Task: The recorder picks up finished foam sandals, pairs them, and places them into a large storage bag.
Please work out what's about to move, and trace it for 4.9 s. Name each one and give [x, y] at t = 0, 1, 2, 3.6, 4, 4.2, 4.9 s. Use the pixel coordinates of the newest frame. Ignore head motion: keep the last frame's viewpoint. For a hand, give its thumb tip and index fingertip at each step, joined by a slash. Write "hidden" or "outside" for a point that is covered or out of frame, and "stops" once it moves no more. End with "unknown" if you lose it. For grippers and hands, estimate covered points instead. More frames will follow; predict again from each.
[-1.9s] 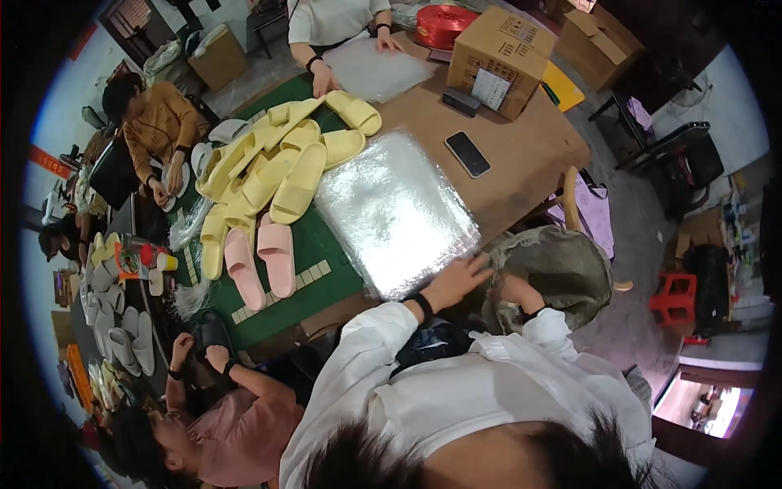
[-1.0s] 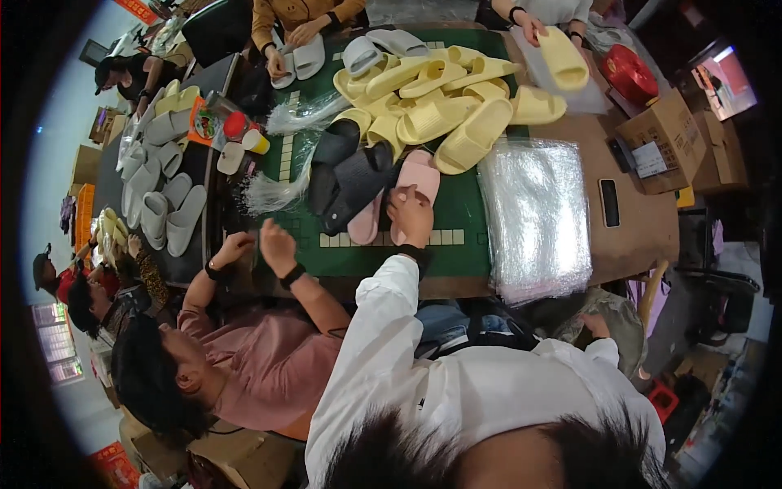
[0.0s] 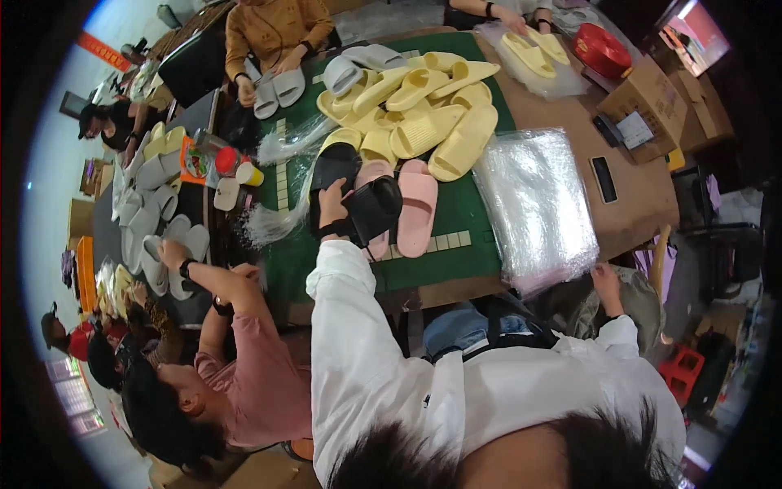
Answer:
pair of black foam sandals: [357, 196] [570, 210] [576, 197] [566, 299] [563, 290] [572, 274] [531, 206]
left hand: [344, 202]/[341, 179] [556, 197]/[558, 203] [533, 282]/[537, 273] [539, 253]/[536, 247] [548, 253]/[547, 243] [551, 262]/[563, 245] [575, 257]/[582, 243]
right hand: [592, 269]/[597, 265] [585, 224]/[600, 202] [580, 212]/[580, 207] [582, 313]/[580, 304] [574, 300]/[578, 298] [570, 293]/[576, 289] [550, 265]/[550, 237]

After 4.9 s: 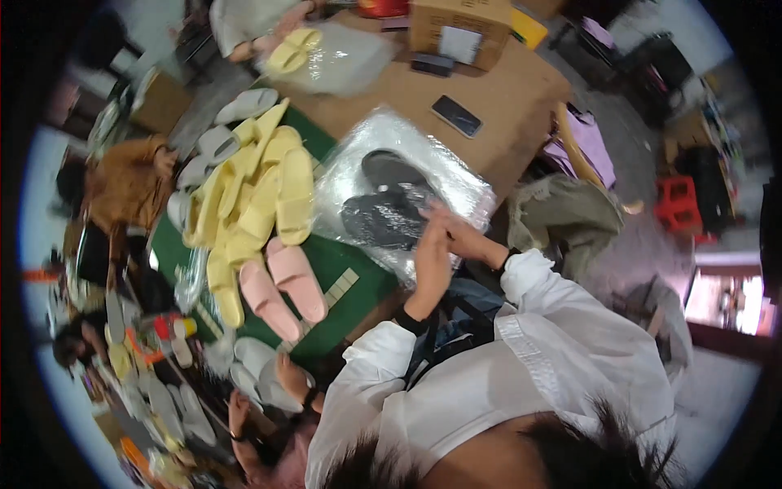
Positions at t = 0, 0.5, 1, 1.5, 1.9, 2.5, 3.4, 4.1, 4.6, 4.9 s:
pair of black foam sandals: [391, 205] [516, 236] [589, 272] [531, 235] [531, 235] [531, 235] hidden hidden hidden hidden
pair of pink foam sandals: [283, 289] [283, 289] [283, 289] [283, 289] [283, 289] [283, 289] [281, 288] [266, 296] [409, 203] [419, 200]
clear plastic bag: [385, 202] [537, 239] [601, 277] [531, 235] [531, 235] [531, 235] hidden hidden hidden hidden
green woven sack: [562, 226] [562, 226] [545, 230] [554, 233] [557, 239] [554, 237] [533, 228] [547, 213] stops
left hand: [449, 234]/[451, 214] [543, 275]/[547, 244] [507, 258]/[476, 258] [552, 279]/[555, 276] [543, 284]/[546, 278] [539, 289]/[525, 289] [279, 289]/[287, 279] [271, 306]/[272, 300] [380, 221]/[400, 203] [425, 235]/[427, 232]
right hand: [446, 245]/[426, 221] [557, 249]/[554, 244] [614, 265]/[611, 264] [541, 285]/[554, 271] [581, 272]/[581, 272] [588, 261]/[604, 265] [532, 221]/[542, 223] [445, 244]/[446, 222] [446, 208]/[445, 186] [436, 200]/[429, 191]

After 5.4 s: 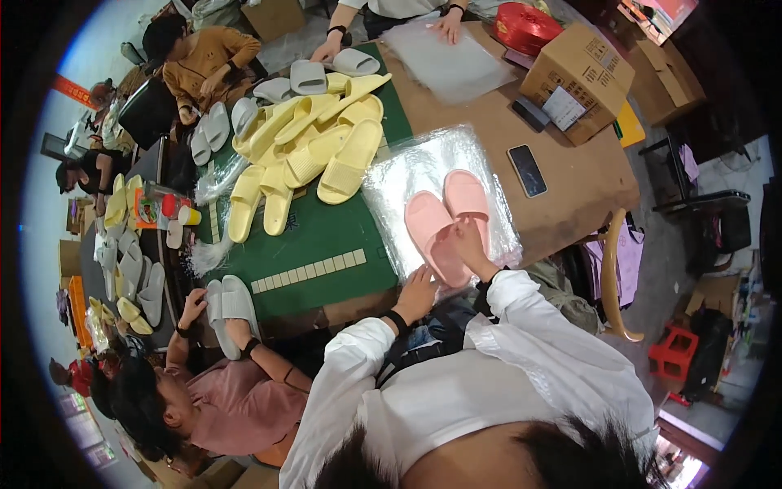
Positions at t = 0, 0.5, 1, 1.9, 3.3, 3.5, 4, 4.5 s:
pair of pink foam sandals: [450, 226] [446, 223] [452, 222] [448, 225] [487, 263] [498, 296] [484, 262] [481, 233]
clear plastic bag: [430, 189] [430, 189] [430, 189] [430, 189] [427, 214] [437, 215] [425, 214] [402, 217]
left hand: [433, 293]/[438, 281] [436, 297]/[451, 286] [444, 295]/[449, 279] [432, 288]/[436, 277] [416, 248]/[416, 246] [413, 237]/[412, 234] [437, 255]/[434, 250] [441, 241]/[437, 240]
right hand: [450, 236]/[448, 231] [438, 228]/[448, 221] [442, 232]/[455, 219] [436, 244]/[448, 222] [514, 258]/[506, 254] [522, 294]/[512, 291] [504, 263]/[496, 245] [471, 229]/[464, 211]

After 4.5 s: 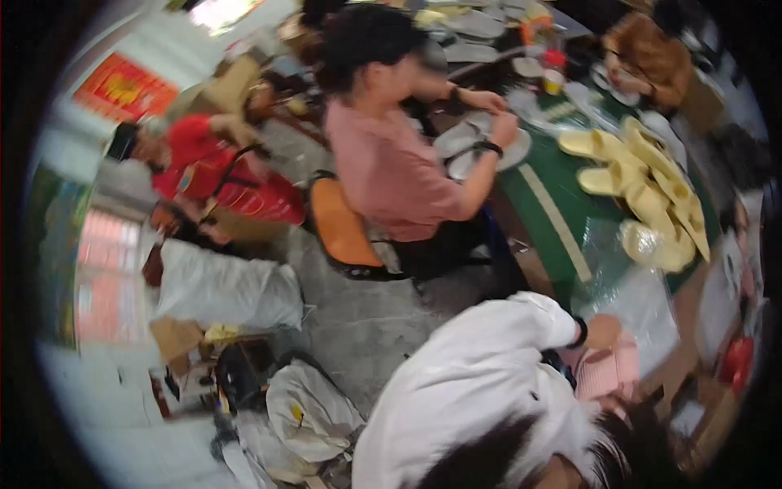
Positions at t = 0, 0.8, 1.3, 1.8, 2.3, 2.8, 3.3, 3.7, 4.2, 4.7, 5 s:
pair of pink foam sandals: [607, 369] [608, 408] [512, 472] [476, 468] [509, 464] [535, 466] hidden hidden hidden hidden hidden
clear plastic bag: [623, 300] [649, 355] [552, 475] [487, 485] [508, 461] [532, 466] hidden hidden hidden hidden hidden
green woven sack: [539, 460] [539, 460] [539, 460] [539, 460] [519, 450] [516, 453] [515, 433] [484, 436] [396, 419] [418, 425] hidden
left hand: [609, 340]/[607, 335] [592, 372]/[606, 376] [498, 427]/[495, 444] [438, 460]/[433, 467] [540, 438]/[553, 435] [547, 451]/[559, 448] [465, 425]/[468, 426] [446, 447]/[450, 436] [325, 418]/[322, 424] [516, 393]/[523, 389] [570, 370]/[581, 360]
right hand: [605, 359]/[618, 348] [572, 393]/[578, 396] [489, 423]/[493, 432] [419, 436]/[420, 438] [510, 438]/[510, 436] [468, 455]/[462, 447] [472, 441]/[474, 438] [402, 451]/[405, 448] [296, 423]/[303, 419] [398, 382]/[396, 379] [421, 402]/[418, 404]

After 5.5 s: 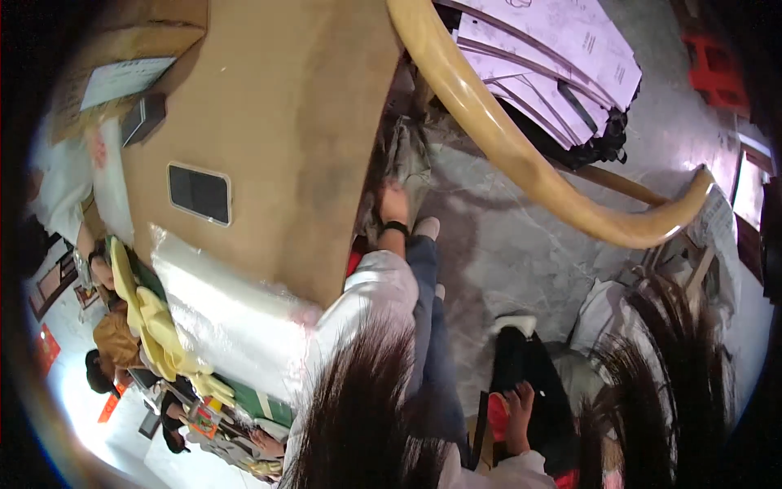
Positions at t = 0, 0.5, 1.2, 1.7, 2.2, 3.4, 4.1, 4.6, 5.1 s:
green woven sack: [403, 171] [449, 290] [464, 423] [501, 392] [496, 387] [465, 401] [474, 344] [481, 371] [509, 231]
left hand: [396, 184]/[395, 185] [456, 268]/[482, 243] [464, 406]/[459, 400] [490, 388]/[485, 383] [540, 411]/[544, 409] [480, 434]/[470, 424] [458, 469]/[448, 471] [403, 442]/[388, 446] [309, 212]/[300, 210]
right hand: [513, 394]/[523, 382] [546, 322]/[557, 293] [513, 354]/[510, 351] [605, 335]/[606, 330] [559, 328]/[533, 322] [495, 374]/[463, 374] [493, 297]/[486, 287] [586, 408]/[583, 381] [713, 282]/[696, 256]

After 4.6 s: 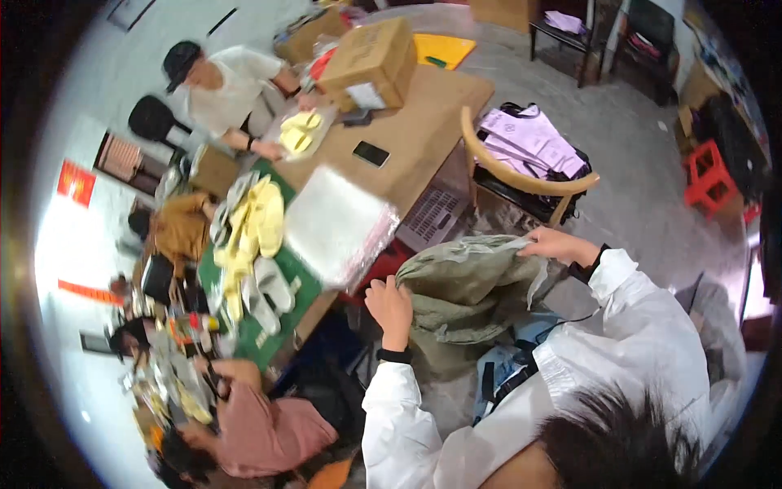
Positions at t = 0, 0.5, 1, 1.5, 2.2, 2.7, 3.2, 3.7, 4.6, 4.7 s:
green woven sack: [464, 293] [495, 197] [505, 185] [510, 183] [512, 190] [519, 188] [512, 175] stops
left hand: [404, 284]/[394, 279] [421, 159]/[415, 164] [449, 111]/[447, 106] [466, 120]/[465, 111] [454, 119]/[454, 132] [470, 209]/[463, 187] [476, 299]/[474, 299] [431, 326]/[430, 325] [358, 272]/[355, 260] [360, 274]/[357, 263]
right hand: [521, 251]/[520, 251] [542, 159]/[536, 161] [570, 199]/[573, 200] [595, 231]/[599, 228] [602, 203]/[601, 209] [577, 250]/[588, 234] [580, 242]/[577, 239] [486, 267]/[493, 264] [387, 178]/[398, 160] [386, 178]/[397, 160]

